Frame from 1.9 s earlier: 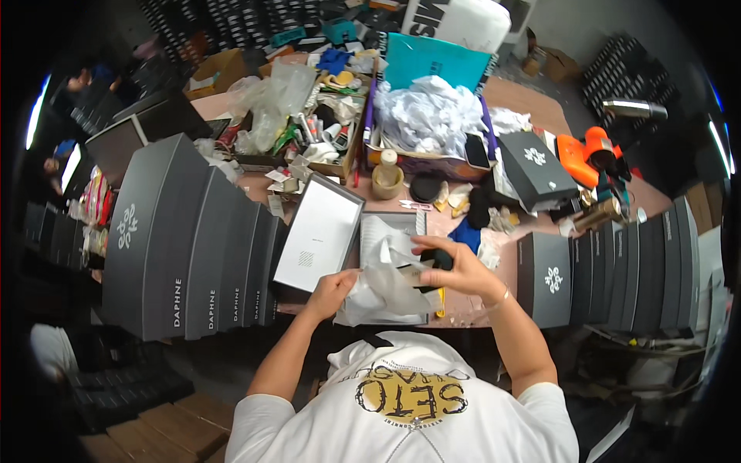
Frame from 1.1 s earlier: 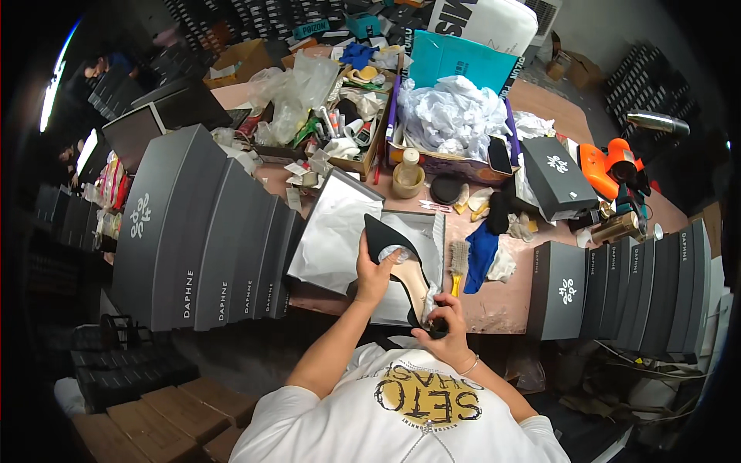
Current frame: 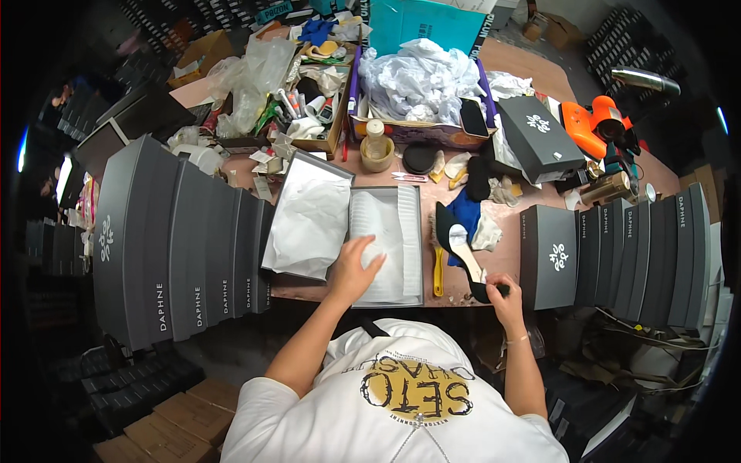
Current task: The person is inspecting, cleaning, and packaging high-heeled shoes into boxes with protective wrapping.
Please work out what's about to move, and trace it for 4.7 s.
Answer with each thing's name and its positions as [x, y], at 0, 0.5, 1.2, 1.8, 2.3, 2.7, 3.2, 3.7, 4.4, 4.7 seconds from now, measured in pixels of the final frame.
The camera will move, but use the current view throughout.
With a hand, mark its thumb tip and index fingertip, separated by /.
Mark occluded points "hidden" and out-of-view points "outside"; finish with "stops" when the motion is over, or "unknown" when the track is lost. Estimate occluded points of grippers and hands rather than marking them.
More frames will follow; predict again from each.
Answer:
black pointed high-heeled shoe: [461, 249] [475, 240] stops
black pointed high-heeled shoe: hidden hidden hidden [368, 246] [350, 217] [358, 243] [455, 262] [404, 249] [386, 274] [375, 246]
translucent white shoe bag: hidden hidden [380, 241] [368, 243] [343, 218] [341, 236] [337, 222] [312, 197] stops
white ribbed foam sheet: [382, 243] [377, 239] [303, 233] [319, 239] stops
left hand: [384, 262]/[377, 239] [345, 273]/[346, 270] [355, 272]/[359, 276] [342, 230]/[343, 222] [276, 219]/[297, 205] [280, 219]/[303, 205] [280, 212]/[283, 207] [393, 241]/[412, 242] [358, 255]/[403, 265] [343, 244]/[378, 237]
right hand: [487, 288]/[489, 282] [417, 266]/[430, 237] [370, 251]/[370, 237] [386, 284]/[388, 273] [359, 314]/[359, 307] [392, 274]/[396, 234] [496, 267]/[495, 261] [420, 314]/[431, 292] [394, 251]/[409, 219] [399, 285]/[414, 238]

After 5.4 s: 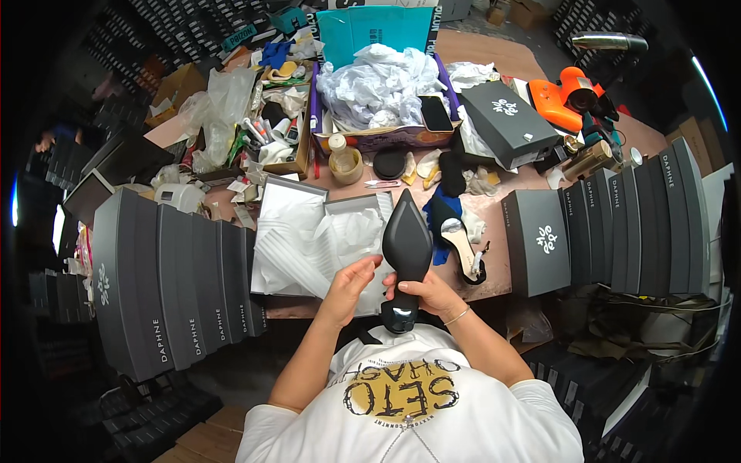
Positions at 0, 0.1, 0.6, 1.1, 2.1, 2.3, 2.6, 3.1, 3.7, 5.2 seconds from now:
black pointed high-heeled shoe: [456, 237] [456, 237] [456, 237] [452, 234] [371, 246] [370, 239] stops
black pointed high-heeled shoe: [405, 260] [404, 260] [398, 262] [383, 264] [317, 260] [318, 263] [308, 252] [313, 203] [313, 203] [358, 284]
left hand: [369, 265]/[381, 259] [384, 271]/[395, 270] [401, 270]/[404, 269] [372, 261]/[391, 260] [302, 241]/[321, 243] [301, 243]/[322, 246] [291, 233]/[308, 232] [299, 222]/[308, 216] [325, 228]/[332, 223] [341, 239]/[372, 238]
right hand: [400, 285]/[390, 273] [399, 286]/[388, 275] [401, 293]/[385, 283] [456, 262]/[464, 239] [377, 278]/[383, 262] [391, 313]/[391, 306] [393, 282]/[397, 268] [391, 263]/[391, 248] [400, 281]/[404, 270] [436, 189]/[432, 179]

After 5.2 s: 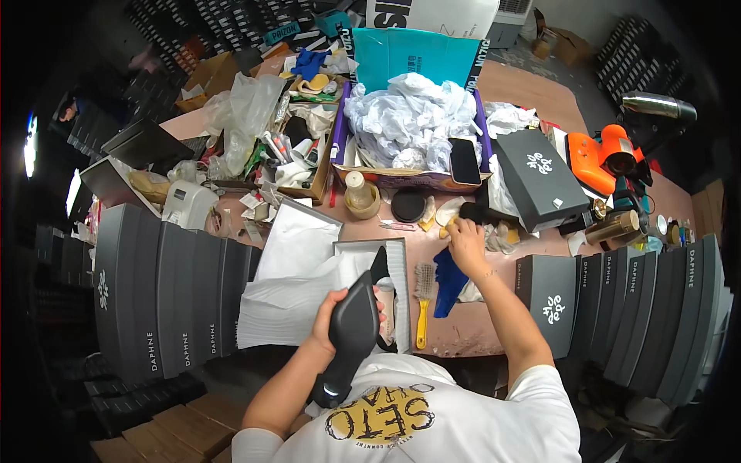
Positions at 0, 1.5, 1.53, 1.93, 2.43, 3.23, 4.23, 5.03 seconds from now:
black pointed high-heeled shoe: [351, 336] [323, 329] [323, 328] [323, 319] [321, 312] [322, 310] [323, 330] [332, 356]
small yellowish sponge pad: [449, 214] [392, 272] [391, 269] [372, 194] [356, 176] [365, 174] [400, 158] [320, 300]
left hand: [342, 288]/[374, 289] [301, 293]/[340, 279] [301, 291]/[340, 278] [300, 280]/[332, 270] [299, 274]/[333, 262] [291, 269]/[320, 258] [301, 290]/[328, 280] [308, 315]/[333, 308]
right hand: [452, 240]/[449, 229] [395, 270]/[386, 265] [395, 265]/[386, 261] [377, 206]/[370, 194] [363, 185]/[353, 173] [365, 190]/[353, 172] [393, 178]/[394, 157] [325, 325]/[327, 320]

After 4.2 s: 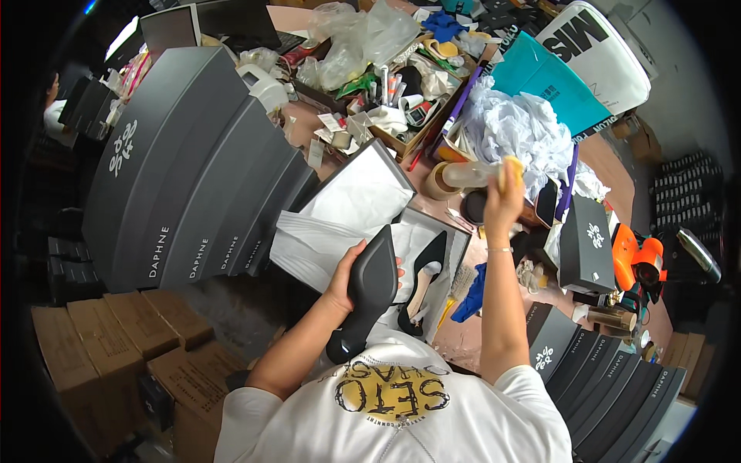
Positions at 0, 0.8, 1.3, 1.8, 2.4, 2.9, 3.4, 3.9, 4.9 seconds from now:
black pointed high-heeled shoe: [368, 292] [366, 321] [361, 323] [355, 319] [356, 316] stops
small yellowish sponge pad: [511, 169] [388, 263] [378, 262] [373, 294] [366, 321] [348, 309] [361, 308] [376, 310] [378, 281]
left hand: [362, 241]/[391, 242] [359, 270]/[387, 273] [350, 274]/[375, 265] [344, 269]/[376, 269] [348, 270]/[378, 273] [345, 267]/[373, 270] [341, 265]/[373, 269] [346, 263]/[377, 269] [342, 257]/[374, 263]
right hand: [494, 181]/[507, 165] [379, 290]/[384, 285] [369, 290]/[371, 287] [372, 305]/[376, 301] [369, 329]/[369, 324] [355, 318]/[356, 314] [366, 319]/[369, 318] [380, 314]/[383, 311] [367, 311]/[371, 307]

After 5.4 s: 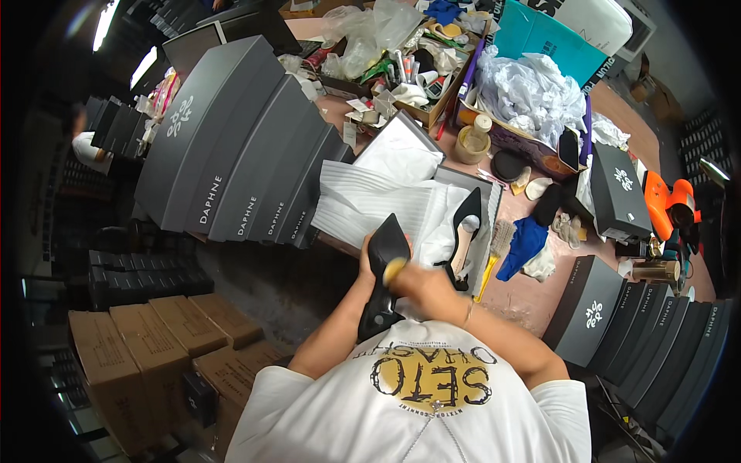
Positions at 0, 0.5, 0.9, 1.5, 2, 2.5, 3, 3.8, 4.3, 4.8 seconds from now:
black pointed high-heeled shoe: [464, 234] [464, 234] [464, 234] [464, 234] [464, 233] [465, 246] [439, 227] [435, 247] [430, 257] [431, 251]
black pointed high-heeled shoe: [386, 274] [396, 272] [390, 268] [396, 262] [383, 218] [393, 204] stops
small yellowish sponge pad: [395, 271] [416, 212] [399, 270] [442, 217] [458, 234] [472, 250] [484, 265] [457, 184] [451, 194] [450, 221]
left hand: [371, 229]/[401, 229] [386, 221]/[414, 225] [383, 217]/[413, 223] [389, 208]/[422, 219] [378, 174]/[382, 167] [427, 224]/[437, 234] [417, 215]/[468, 221] [407, 223]/[450, 253] [408, 221]/[447, 255] [410, 219]/[453, 256]
right hand: [401, 289]/[394, 283] [414, 241]/[414, 235] [413, 266]/[409, 261] [454, 219]/[449, 221] [450, 278]/[457, 265] [459, 278]/[458, 277] [482, 269]/[477, 265] [445, 222]/[449, 213] [436, 228]/[442, 224] [454, 238]/[458, 231]

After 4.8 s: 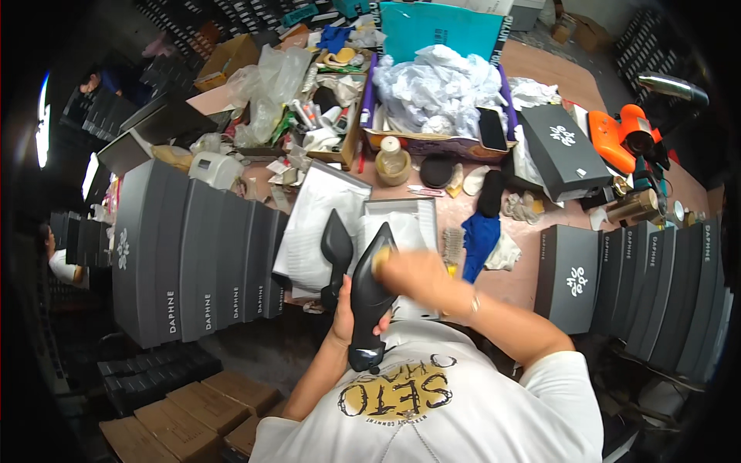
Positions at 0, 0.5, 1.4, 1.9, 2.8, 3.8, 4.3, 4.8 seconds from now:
black pointed high-heeled shoe: [372, 295] [368, 263] [373, 256] [378, 285] [365, 284] [357, 221] stops
black pointed high-heeled shoe: [336, 255] [336, 255] [336, 255] [336, 255] [336, 255] [320, 257] [361, 279] [373, 294]
black polishing cloth: [491, 193] [494, 185] [381, 262] [393, 222] [375, 260] [447, 176] [391, 261] [358, 236]
left hand: [342, 273]/[398, 291] [377, 287]/[382, 292] [409, 290]/[406, 287] [412, 306]/[410, 303] [328, 288]/[388, 279] [341, 281]/[336, 275] [384, 312]/[387, 305] [392, 324]/[391, 316]
right hand: [391, 275]/[393, 268] [487, 196]/[504, 187] [398, 258]/[400, 248] [392, 238]/[399, 236] [390, 298]/[374, 285] [449, 174]/[448, 162] [412, 270]/[409, 250] [366, 265]/[368, 259]

